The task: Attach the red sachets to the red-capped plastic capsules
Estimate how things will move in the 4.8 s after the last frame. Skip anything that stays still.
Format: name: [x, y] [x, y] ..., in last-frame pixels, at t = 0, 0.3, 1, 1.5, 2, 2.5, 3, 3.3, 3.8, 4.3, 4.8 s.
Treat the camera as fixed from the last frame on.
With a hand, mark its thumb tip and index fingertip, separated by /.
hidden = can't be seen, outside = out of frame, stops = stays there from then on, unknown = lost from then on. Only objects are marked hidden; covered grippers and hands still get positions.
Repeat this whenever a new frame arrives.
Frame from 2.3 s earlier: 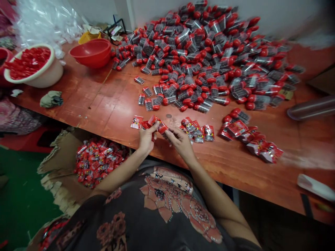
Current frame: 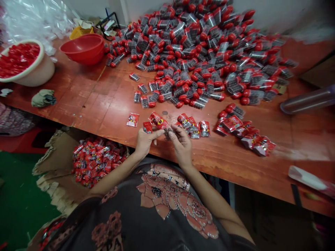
red-capped clear capsule: [163, 128] [162, 130] [161, 128] [162, 128] [165, 128] [178, 130] hidden hidden hidden hidden hidden
red-capped clear capsule: [152, 100] [152, 100] [152, 100] [152, 100] [152, 100] [152, 100] [152, 100] [150, 101] [155, 124] [159, 127] [165, 125]
stack of red sachets: [148, 127] [145, 126] [149, 127] [152, 128] [153, 127] [157, 129] [141, 122] [135, 122] [138, 122] [144, 122] [146, 124]
left hand: [164, 131]/[158, 128] [161, 129]/[157, 124] [165, 128]/[159, 127] [169, 132]/[163, 125] [168, 130]/[162, 121] [160, 121]/[164, 118] [148, 122]/[145, 120] [138, 117]/[136, 116] [142, 118]/[140, 118] [149, 118]/[145, 119] [149, 118]/[147, 117]
right hand: [172, 133]/[171, 124] [169, 137]/[166, 128] [168, 135]/[166, 128] [169, 134]/[169, 125] [168, 135]/[169, 129] [178, 128]/[178, 124] [153, 121]/[150, 117] [148, 107]/[147, 101] [158, 126]/[154, 124] [163, 130]/[160, 123] [170, 130]/[168, 121]

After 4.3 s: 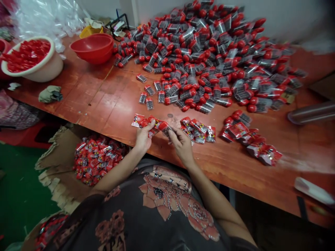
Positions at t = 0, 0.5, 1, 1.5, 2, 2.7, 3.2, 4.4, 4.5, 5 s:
red-capped clear capsule: [165, 129] [171, 128] [172, 128] [167, 134] [168, 132] stops
stack of red sachets: [150, 123] [152, 126] [153, 126] [151, 124] [152, 126] [149, 128] [152, 127] stops
left hand: [156, 120]/[151, 121] [156, 119]/[153, 119] [158, 120]/[155, 121] [159, 119]/[154, 120] [170, 130]/[163, 127] [163, 127]/[158, 127] [169, 133]/[163, 128] [166, 130]/[164, 128] [166, 130]/[164, 129] [164, 129]/[162, 127]
right hand: [169, 132]/[166, 125] [176, 134]/[175, 124] [176, 134]/[176, 123] [172, 136]/[168, 129] [175, 138]/[173, 129] [178, 137]/[176, 129] [175, 138]/[174, 130] [180, 137]/[178, 130] [179, 136]/[176, 130] [177, 138]/[176, 130]

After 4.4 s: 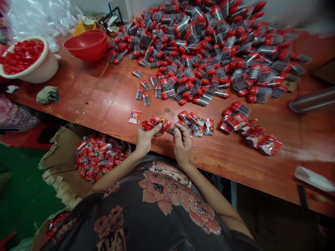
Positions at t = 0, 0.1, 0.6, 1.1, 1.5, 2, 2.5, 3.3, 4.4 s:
red-capped clear capsule: [169, 128] [167, 128] [166, 127] [164, 129] [162, 129] [163, 124] [167, 122] [165, 123] [183, 119]
stack of red sachets: [149, 125] [148, 125] [147, 124] [145, 124] [146, 125] [152, 125] [151, 125] [152, 124] [156, 126]
left hand: [161, 124]/[159, 123] [161, 125]/[159, 123] [159, 123]/[158, 122] [160, 125]/[157, 123] [164, 131]/[158, 122] [170, 129]/[164, 127] [165, 122]/[162, 123] [168, 127]/[164, 124] [162, 118]/[165, 117]
right hand: [176, 131]/[174, 124] [175, 130]/[172, 124] [173, 132]/[172, 124] [169, 133]/[169, 126] [168, 135]/[167, 127] [171, 132]/[170, 127] [175, 132]/[174, 126] [173, 130]/[172, 128] [186, 125]/[188, 122]

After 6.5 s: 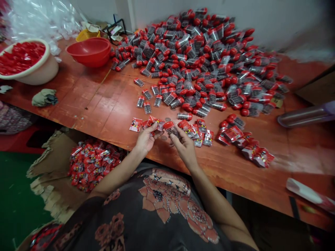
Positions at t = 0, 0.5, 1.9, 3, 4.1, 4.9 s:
red-capped clear capsule: [170, 128] [168, 135] [167, 132] [168, 133] hidden hidden
red-capped clear capsule: [147, 107] [147, 107] [147, 107] [147, 107] [147, 107] [155, 125]
stack of red sachets: [152, 123] [151, 125] [157, 129] [158, 130] [142, 126] [140, 124]
left hand: [158, 122]/[156, 123] [161, 124]/[157, 124] [173, 137]/[168, 132] [174, 136]/[170, 132] [146, 126]/[144, 122] [144, 121]/[142, 121]
right hand: [171, 135]/[172, 123] [171, 140]/[169, 130] [173, 142]/[175, 136] [174, 142]/[175, 135] [155, 122]/[150, 119] [156, 130]/[155, 119]

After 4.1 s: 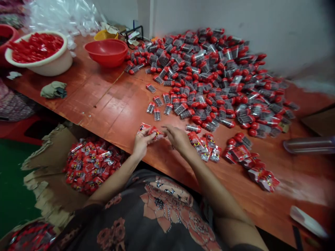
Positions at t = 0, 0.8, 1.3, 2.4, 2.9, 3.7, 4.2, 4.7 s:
red-capped clear capsule: [157, 114] [167, 134] [176, 143] [178, 144] [179, 146] [176, 142] [176, 145] [178, 145]
stack of red sachets: [153, 133] [151, 130] [163, 133] [167, 138] hidden hidden hidden hidden
left hand: [157, 133]/[154, 129] [155, 128]/[153, 128] [169, 133]/[165, 132] [182, 148]/[177, 140] [173, 136]/[170, 132] [184, 150]/[178, 142] [185, 152]/[181, 146] [185, 152]/[181, 145]
right hand: [165, 130]/[161, 126] [168, 140]/[167, 128] [177, 148]/[173, 136] [180, 154]/[183, 138] [184, 157]/[185, 143] [181, 158]/[183, 147] stops

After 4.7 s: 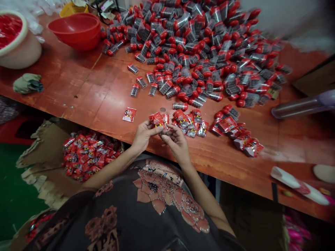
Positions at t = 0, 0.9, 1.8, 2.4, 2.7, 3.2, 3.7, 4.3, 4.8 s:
single red printed sachet: [129, 114] [129, 114] [129, 114] [129, 114] [129, 114] [129, 114] [130, 123] [131, 150] [141, 133]
bunch of sachet-wrapped capsules: [190, 123] [190, 123] [190, 123] [179, 128] [159, 133] [74, 156] hidden hidden hidden
left hand: [165, 128]/[162, 122] [161, 125]/[158, 119] [163, 124]/[163, 120] [177, 144]/[180, 118] [159, 152]/[157, 127] [88, 158]/[76, 146] [120, 127]/[117, 120] [122, 138]/[119, 132] [102, 129]/[100, 123]
right hand: [163, 136]/[165, 124] [162, 138]/[162, 123] [164, 134]/[165, 129] [177, 132]/[180, 119] [158, 141]/[159, 127] [84, 160]/[76, 152] [129, 121]/[132, 117] [131, 145]/[130, 148] [129, 143]/[132, 146]

